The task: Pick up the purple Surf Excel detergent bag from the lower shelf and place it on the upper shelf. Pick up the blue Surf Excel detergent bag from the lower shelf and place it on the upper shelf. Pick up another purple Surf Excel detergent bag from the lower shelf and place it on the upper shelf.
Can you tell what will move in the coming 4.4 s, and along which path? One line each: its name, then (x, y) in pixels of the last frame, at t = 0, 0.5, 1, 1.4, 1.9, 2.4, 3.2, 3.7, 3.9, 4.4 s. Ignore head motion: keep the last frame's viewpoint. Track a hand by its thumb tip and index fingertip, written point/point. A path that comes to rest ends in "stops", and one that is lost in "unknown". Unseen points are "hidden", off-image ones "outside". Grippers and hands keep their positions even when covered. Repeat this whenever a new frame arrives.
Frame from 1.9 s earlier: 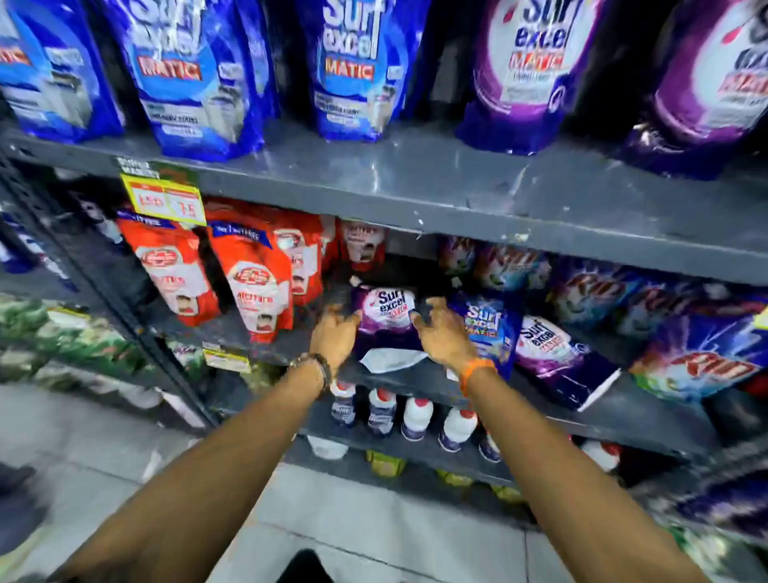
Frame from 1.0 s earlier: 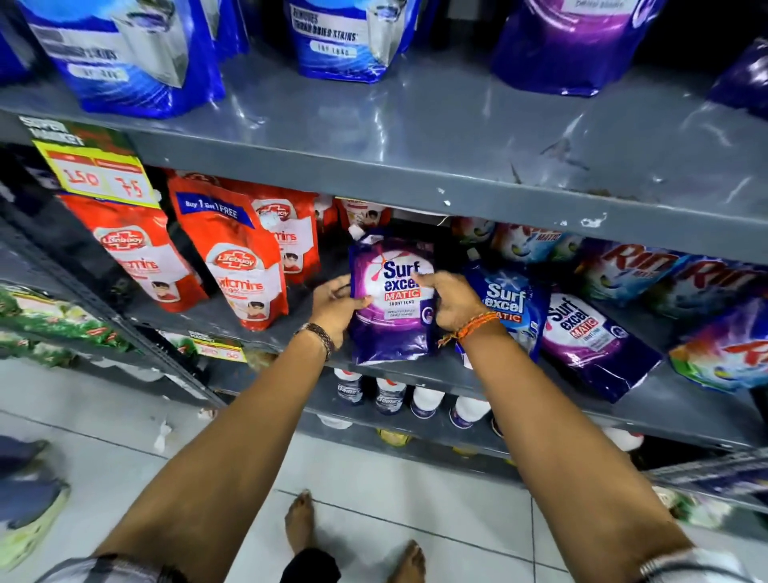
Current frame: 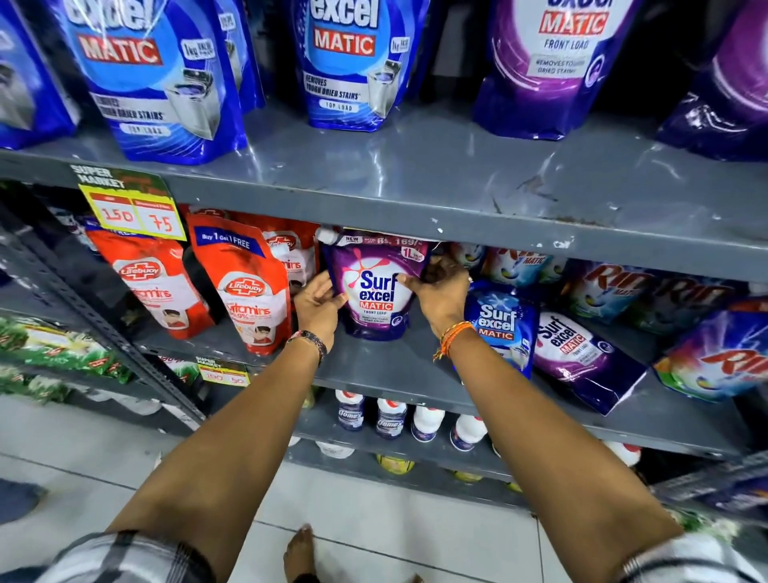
blue Surf Excel detergent pouch: (500, 327) (500, 327) (498, 338) (493, 334) (486, 309) stops
purple Surf Excel detergent pouch: (582, 357) (582, 357) (582, 357) (582, 357) (582, 357) (582, 357) (564, 369) (577, 379) (599, 356) (612, 332)
left hand: (348, 304)/(333, 279) (412, 341)/(405, 326) (479, 365)/(474, 338) (468, 372)/(452, 322) (466, 346)/(438, 284) (455, 348)/(433, 292) (555, 375)/(546, 360) (564, 396)/(549, 344) (583, 376)/(574, 321) (571, 340)/(572, 294)
right hand: (398, 280)/(415, 269) (520, 337)/(536, 337) (504, 356)/(515, 346) (502, 351)/(519, 325) (506, 335)/(523, 300) (524, 342)/(544, 304) (599, 364)/(606, 368) (607, 408)/(614, 389) (627, 389)/(647, 366) (628, 370)/(667, 346)

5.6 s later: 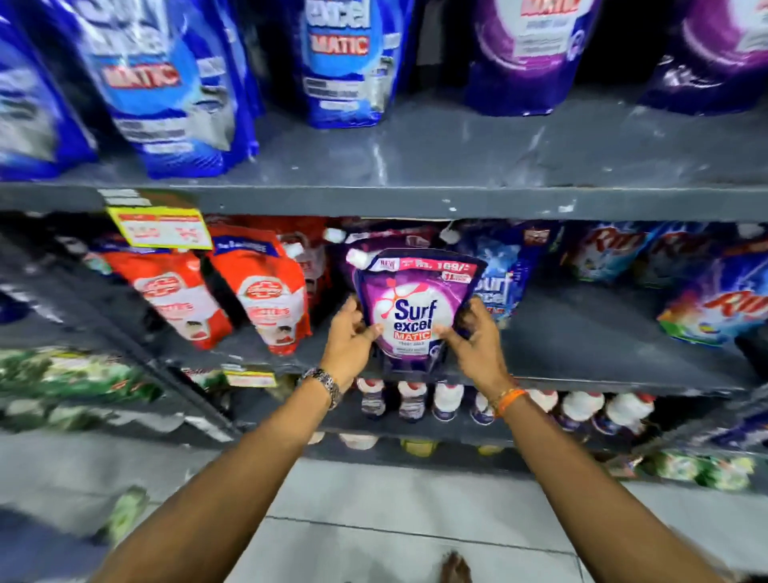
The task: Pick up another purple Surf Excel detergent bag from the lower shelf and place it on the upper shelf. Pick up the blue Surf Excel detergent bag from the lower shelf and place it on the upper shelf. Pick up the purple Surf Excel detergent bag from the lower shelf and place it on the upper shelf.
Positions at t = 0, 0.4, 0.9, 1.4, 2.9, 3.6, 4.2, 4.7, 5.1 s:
blue Surf Excel detergent pouch: (502, 274) (502, 274) (502, 274) (484, 281) (394, 44) (355, 8) stops
purple Surf Excel detergent pouch: (412, 310) (377, 310) stops
left hand: (381, 327)/(376, 296) (349, 325)/(345, 296) (367, 376)/(363, 358) (484, 338)/(435, 298) (390, 213)/(344, 125) (357, 139)/(327, 81) (319, 209)/(259, 129) (372, 377)/(340, 319) (380, 359)/(346, 322)
right hand: (438, 330)/(449, 306) (409, 332)/(414, 297) (502, 341)/(518, 321) (505, 299)/(509, 268) (462, 58)/(466, 5) (392, 2)/outside (497, 85)/(530, 48) (407, 326)/(424, 295) (413, 308)/(414, 301)

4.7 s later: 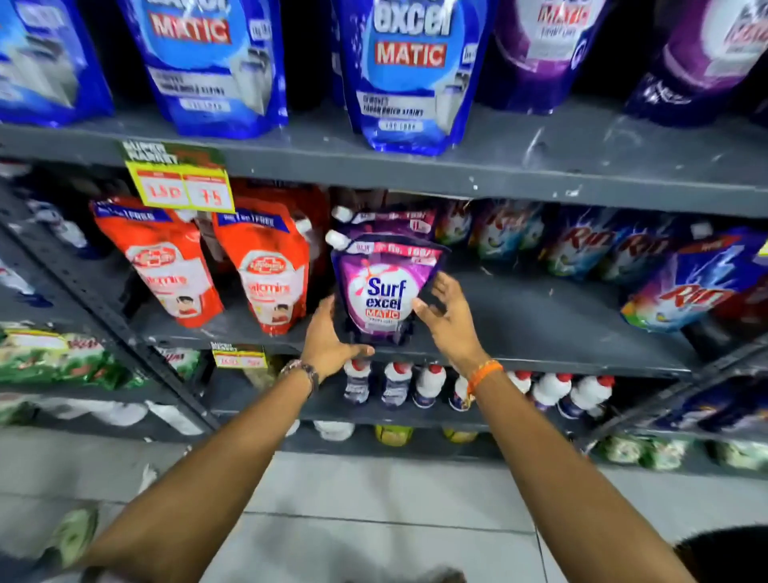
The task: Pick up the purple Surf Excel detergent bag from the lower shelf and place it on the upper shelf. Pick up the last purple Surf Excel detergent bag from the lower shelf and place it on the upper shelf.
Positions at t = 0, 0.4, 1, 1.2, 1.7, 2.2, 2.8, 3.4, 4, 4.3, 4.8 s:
purple Surf Excel detergent pouch: (386, 226) (386, 226) (386, 226) (386, 226) (386, 226) (386, 226) (386, 226) (386, 226) (390, 273) (444, 323) outside
purple Surf Excel detergent pouch: (383, 290) (385, 291) (446, 339) (517, 315) outside outside (611, 44) stops
left hand: (377, 353)/(344, 298) (381, 337)/(347, 302) (441, 401)/(400, 358) (507, 403)/(455, 344) (652, 146)/(587, 85) (585, 120)/(545, 73) (522, 207)/(502, 126) (379, 317)/(346, 272) (379, 319)/(341, 276) (421, 375)/(394, 327) (676, 421)/(627, 326)
right hand: (414, 304)/(429, 276) (419, 288)/(418, 282) (491, 322)/(489, 308) (577, 290)/(579, 269) outside outside outside (442, 270)/(439, 265) (420, 280)/(421, 271) (454, 321)/(457, 310) outside

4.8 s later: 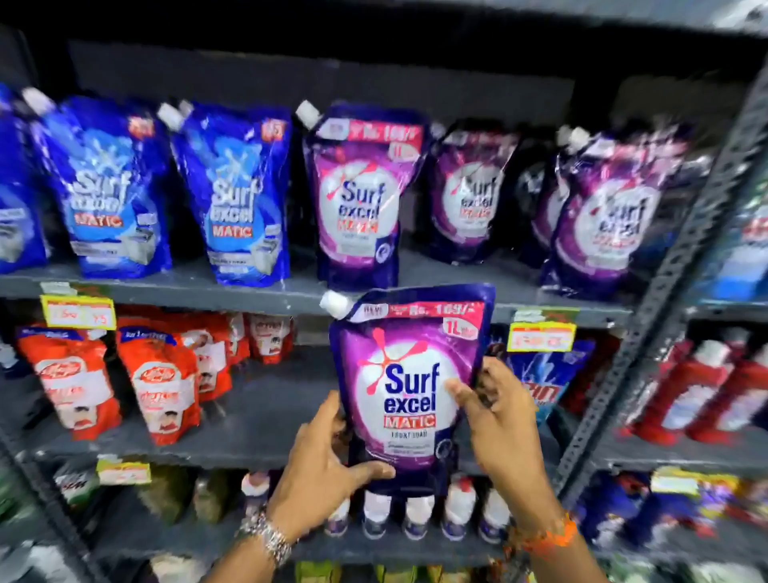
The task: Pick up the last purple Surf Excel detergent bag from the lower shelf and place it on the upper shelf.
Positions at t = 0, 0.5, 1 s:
purple Surf Excel detergent pouch: (409, 388) (552, 182) (555, 179)
left hand: (400, 473)/(370, 398) (477, 286)/(439, 218) (465, 276)/(435, 222)
right hand: (448, 379)/(448, 367) (526, 210)/(530, 207) (516, 207)/(524, 199)

